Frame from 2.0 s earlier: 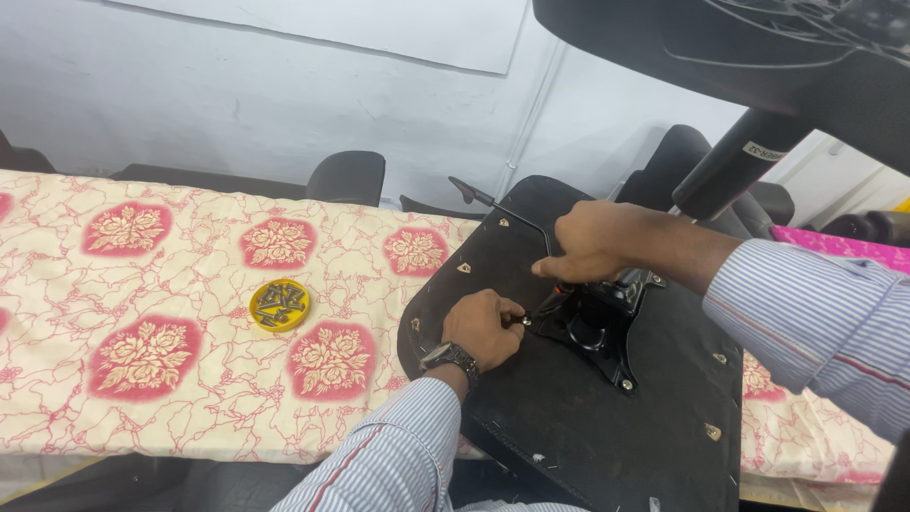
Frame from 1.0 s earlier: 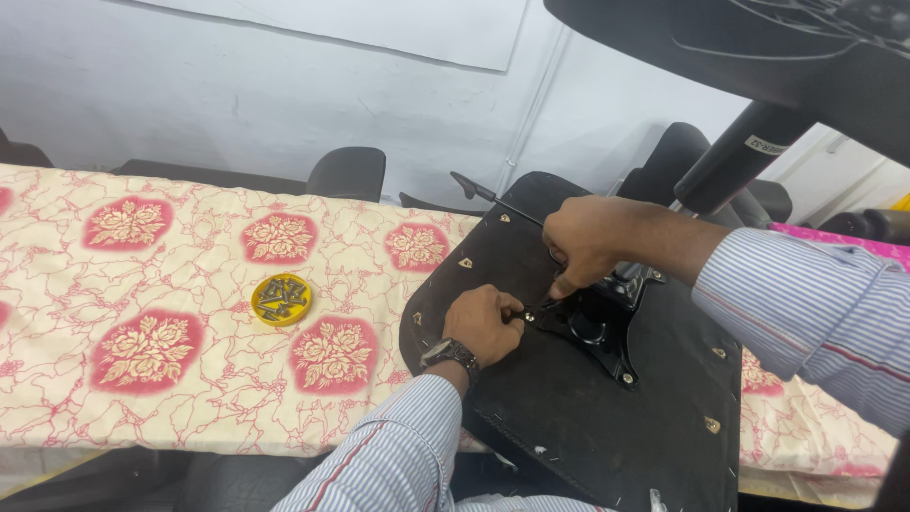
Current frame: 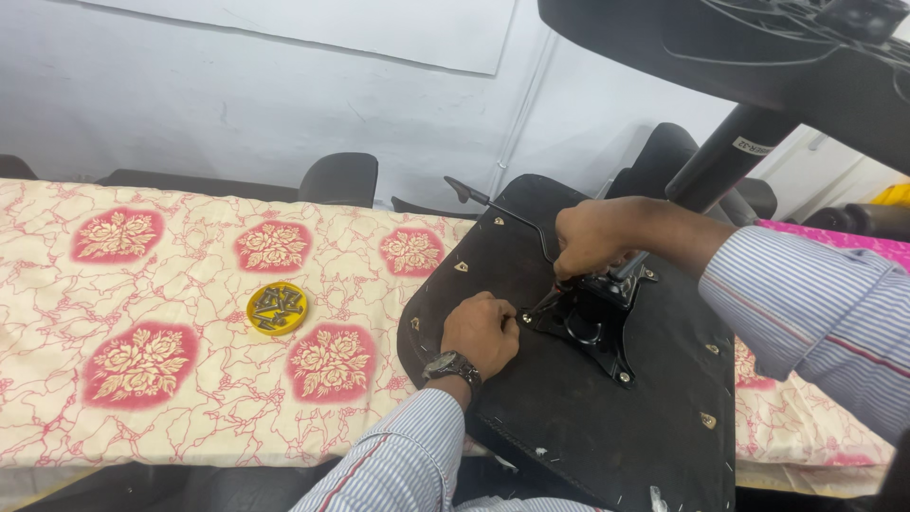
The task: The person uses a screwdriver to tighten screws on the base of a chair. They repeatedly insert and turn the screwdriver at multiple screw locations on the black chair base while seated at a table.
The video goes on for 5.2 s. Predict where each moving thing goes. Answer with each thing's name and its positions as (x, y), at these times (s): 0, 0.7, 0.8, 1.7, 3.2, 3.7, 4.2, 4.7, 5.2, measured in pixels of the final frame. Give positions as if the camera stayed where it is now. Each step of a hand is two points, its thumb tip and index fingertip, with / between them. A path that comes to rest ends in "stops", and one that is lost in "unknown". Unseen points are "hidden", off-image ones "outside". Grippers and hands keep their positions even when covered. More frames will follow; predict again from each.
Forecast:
red and black screwdriver: (560, 286) (559, 282) (559, 283) (579, 268) (623, 337) (619, 344) (619, 334) (612, 336) (580, 317)
left hand: (510, 321)/(512, 315) (523, 325)/(522, 315) (524, 325)/(523, 315) (535, 332)/(519, 310) (550, 312)/(549, 291) (548, 310)/(542, 283) (547, 303)/(545, 276) (550, 331)/(535, 288) (542, 308)/(538, 284)
right hand: (566, 273)/(602, 272) (553, 265)/(592, 254) (559, 266)/(586, 259) (587, 228)/(595, 221) (652, 348)/(643, 357) (650, 354)/(641, 366) (648, 340)/(632, 345) (637, 341)/(637, 357) (608, 296)/(615, 313)

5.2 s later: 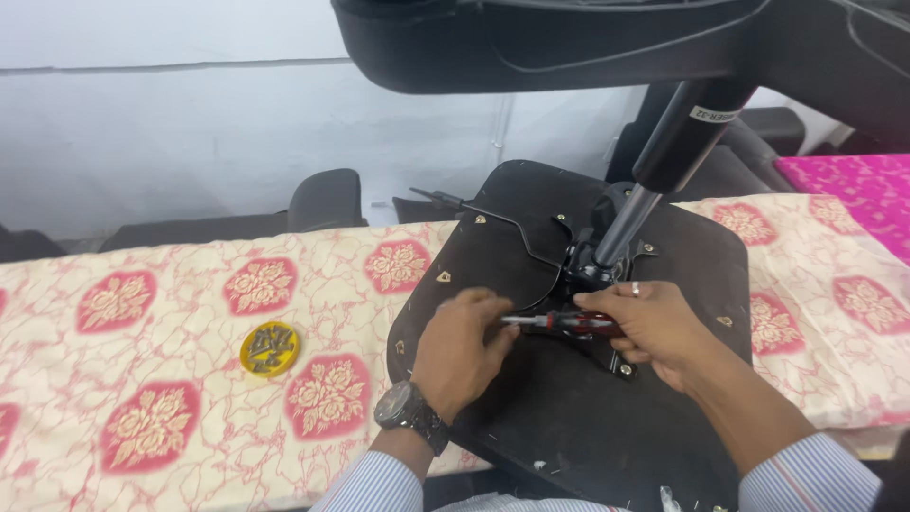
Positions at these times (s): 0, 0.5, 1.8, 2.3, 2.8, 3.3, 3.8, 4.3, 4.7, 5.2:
red and black screwdriver: (560, 323) (552, 273) (615, 258) (567, 252) (556, 259) (527, 257) (538, 258) stops
left hand: (510, 325)/(504, 298) (523, 310)/(513, 315) (522, 325)/(513, 284) (506, 323)/(482, 257) (505, 326)/(483, 261) (496, 324)/(489, 270) (502, 306)/(519, 283) (522, 300)/(523, 295) (507, 322)/(515, 286) (531, 274)/(544, 267)
right hand: (587, 297)/(598, 313) (547, 262)/(602, 230) (613, 242)/(678, 201) (556, 247)/(617, 196) (539, 261)/(592, 209) (528, 252)/(542, 207) (538, 238)/(548, 201) (521, 236)/(533, 201) (525, 235)/(537, 206) (541, 221)/(544, 193)

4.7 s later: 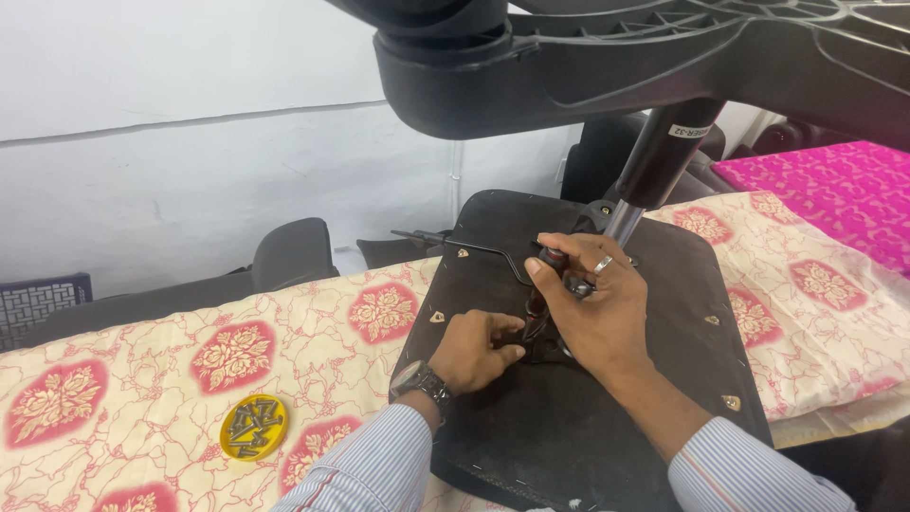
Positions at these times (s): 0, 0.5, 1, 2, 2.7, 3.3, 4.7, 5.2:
left hand: (516, 356)/(516, 317) (537, 304)/(545, 295) (541, 307)/(528, 288) (563, 319)/(526, 294) (550, 313)/(544, 294) (548, 320)/(538, 303) (543, 319)/(550, 301) (547, 320)/(531, 295)
right hand: (533, 268)/(540, 237) (544, 251)/(540, 222) (528, 255)/(528, 225) (537, 251)/(545, 232) (546, 258)/(549, 228) (543, 277)/(537, 236) (550, 268)/(541, 224) (540, 267)/(541, 226)

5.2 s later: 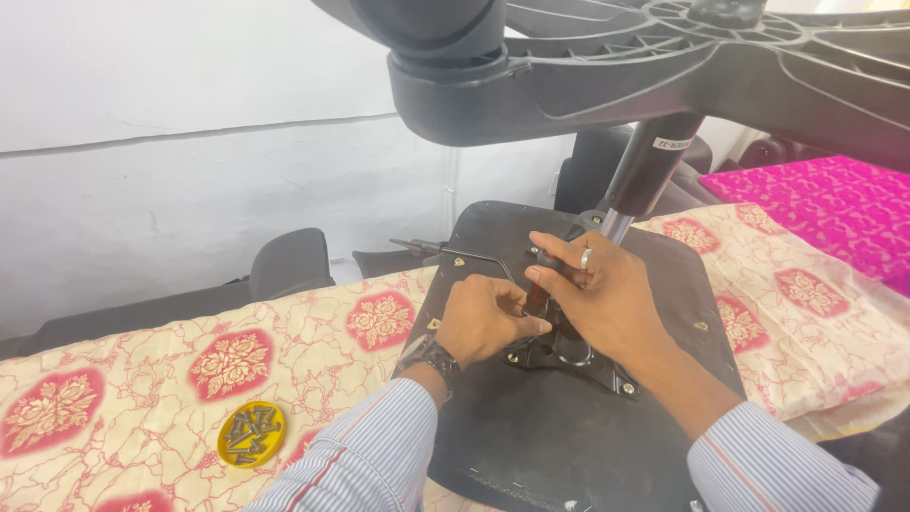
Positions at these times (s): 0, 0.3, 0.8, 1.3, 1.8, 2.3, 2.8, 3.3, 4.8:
left hand: (543, 326)/(527, 303) (543, 321)/(524, 303) (544, 326)/(537, 312) (553, 329)/(521, 324) (556, 323)/(521, 326) (548, 321)/(541, 312) (557, 319)/(539, 299) (554, 328)/(538, 313) (516, 364)/(508, 354)
right hand: (535, 274)/(536, 235) (531, 274)/(531, 230) (539, 280)/(537, 237) (523, 283)/(532, 241) (530, 288)/(539, 247) (543, 283)/(548, 240) (541, 280)/(553, 238) (545, 276)/(553, 246) (524, 276)/(534, 237)

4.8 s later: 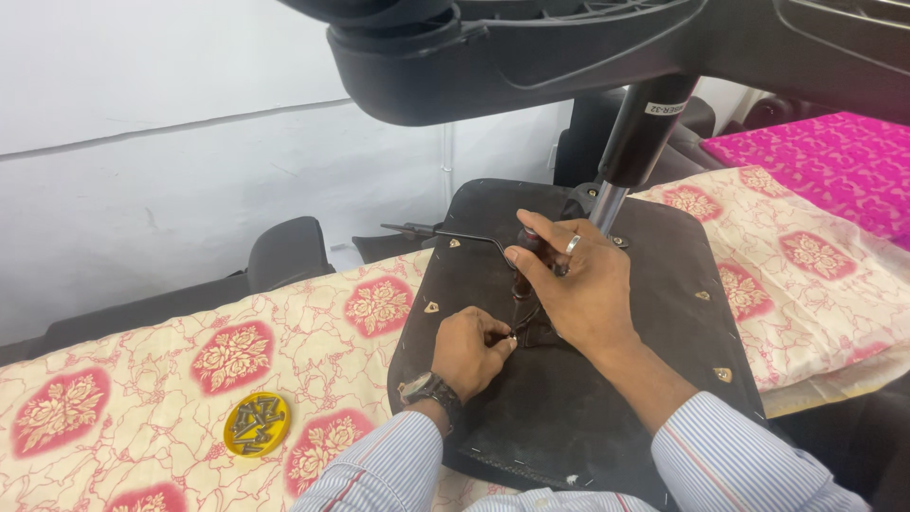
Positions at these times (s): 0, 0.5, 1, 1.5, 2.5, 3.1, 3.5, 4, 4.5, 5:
red and black screwdriver: (523, 279) (527, 280) (529, 280) (534, 275) (546, 269) (398, 317) (425, 324) (436, 328) stops
left hand: (511, 341)/(504, 332) (512, 343)/(506, 333) (513, 344)/(507, 333) (514, 344)/(509, 333) (526, 316)/(528, 311) (411, 337)/(403, 347) (425, 346)/(416, 343) (430, 352)/(421, 351) stops
right hand: (512, 253)/(521, 213) (515, 253)/(529, 216) (518, 252)/(529, 213) (532, 252)/(529, 213) (563, 220)/(571, 198) (507, 340)/(515, 312) (492, 346)/(510, 289) (489, 341)/(526, 286) (489, 336)/(521, 301) (497, 337)/(515, 292)

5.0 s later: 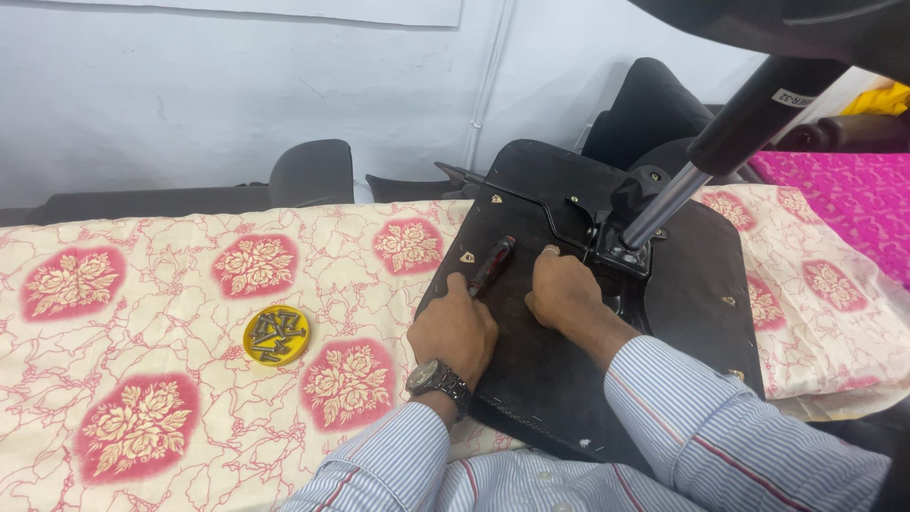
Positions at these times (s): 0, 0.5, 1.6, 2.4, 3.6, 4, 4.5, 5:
red and black screwdriver: (483, 276) (482, 275) (478, 276) (475, 274) (531, 266) (629, 245) (617, 245) (613, 247)
left hand: (473, 300)/(460, 298) (473, 298)/(459, 297) (470, 297)/(457, 295) (468, 297)/(456, 297) (515, 292)/(513, 289) (536, 312)/(527, 296) (548, 302)/(534, 299) (545, 307)/(531, 301)
right hand: (533, 297)/(558, 258) (560, 308)/(529, 271) (535, 303)/(556, 306) (541, 295)/(551, 315) (560, 244)/(551, 266) (614, 229)/(627, 234) (601, 231)/(623, 230) (596, 233)/(619, 235)

